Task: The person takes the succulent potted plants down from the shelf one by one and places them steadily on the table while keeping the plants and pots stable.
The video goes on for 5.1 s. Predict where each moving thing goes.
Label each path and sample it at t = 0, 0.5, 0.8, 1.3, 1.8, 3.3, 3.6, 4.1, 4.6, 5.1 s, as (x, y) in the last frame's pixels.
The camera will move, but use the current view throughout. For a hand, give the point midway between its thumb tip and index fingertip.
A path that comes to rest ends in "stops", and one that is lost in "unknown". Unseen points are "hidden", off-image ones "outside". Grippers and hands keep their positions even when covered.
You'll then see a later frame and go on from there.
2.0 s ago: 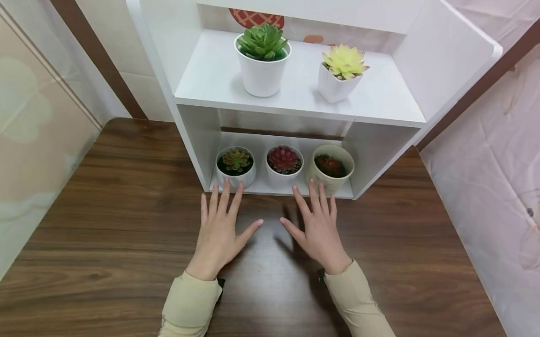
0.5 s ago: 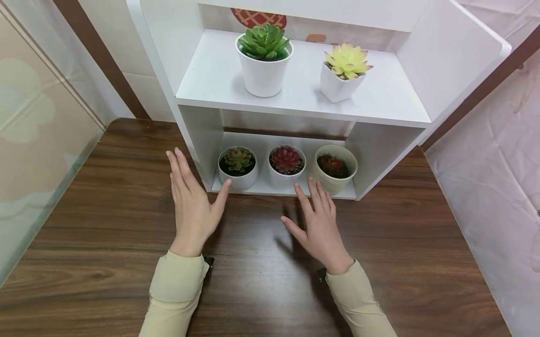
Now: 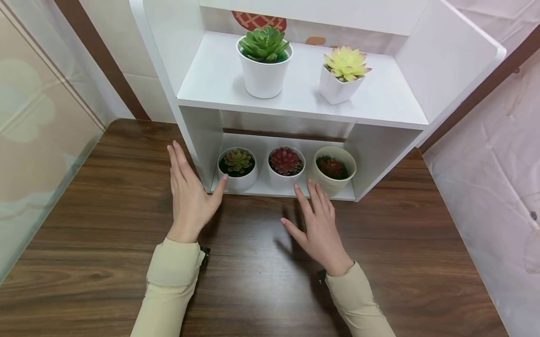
left hand: (192, 160) (192, 148) (192, 137) (193, 130) (190, 125) (192, 130) stops

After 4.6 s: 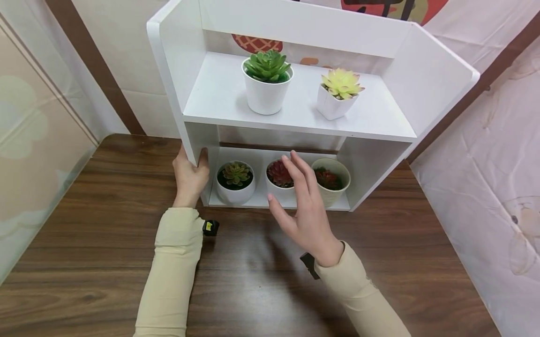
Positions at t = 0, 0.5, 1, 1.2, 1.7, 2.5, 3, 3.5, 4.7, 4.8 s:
right hand: (266, 177) (272, 162) (274, 144) (273, 138) (275, 124) (263, 105) (264, 96) (261, 85) (252, 77) (253, 78)

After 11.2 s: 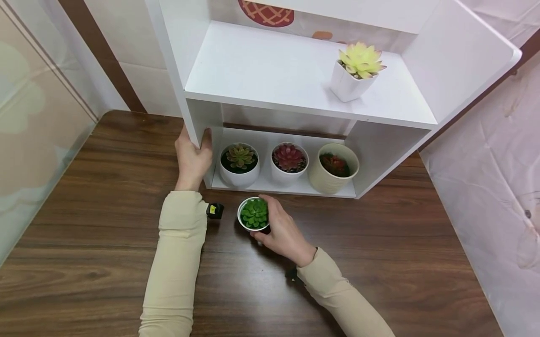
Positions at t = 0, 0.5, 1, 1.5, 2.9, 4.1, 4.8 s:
right hand: (246, 214) (246, 214) (250, 209) (255, 199) (314, 143) (349, 100) (345, 84)

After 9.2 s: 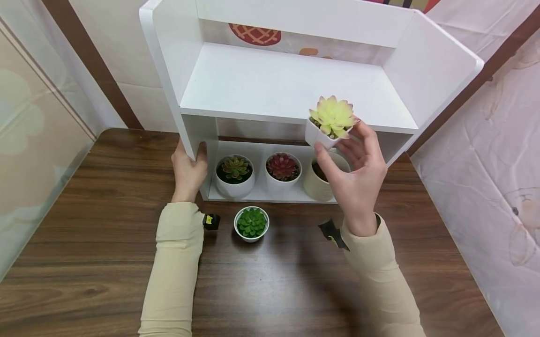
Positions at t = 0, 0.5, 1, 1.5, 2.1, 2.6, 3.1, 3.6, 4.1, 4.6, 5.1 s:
yellow succulent in square white pot: (329, 123) (325, 136) (320, 150) (315, 162) (311, 178) (308, 190) (304, 199) (299, 207) (297, 214) (292, 221) (293, 221)
right hand: (321, 133) (317, 145) (313, 159) (308, 170) (303, 182) (297, 193) (294, 201) (290, 210) (288, 217) (287, 222) (287, 224)

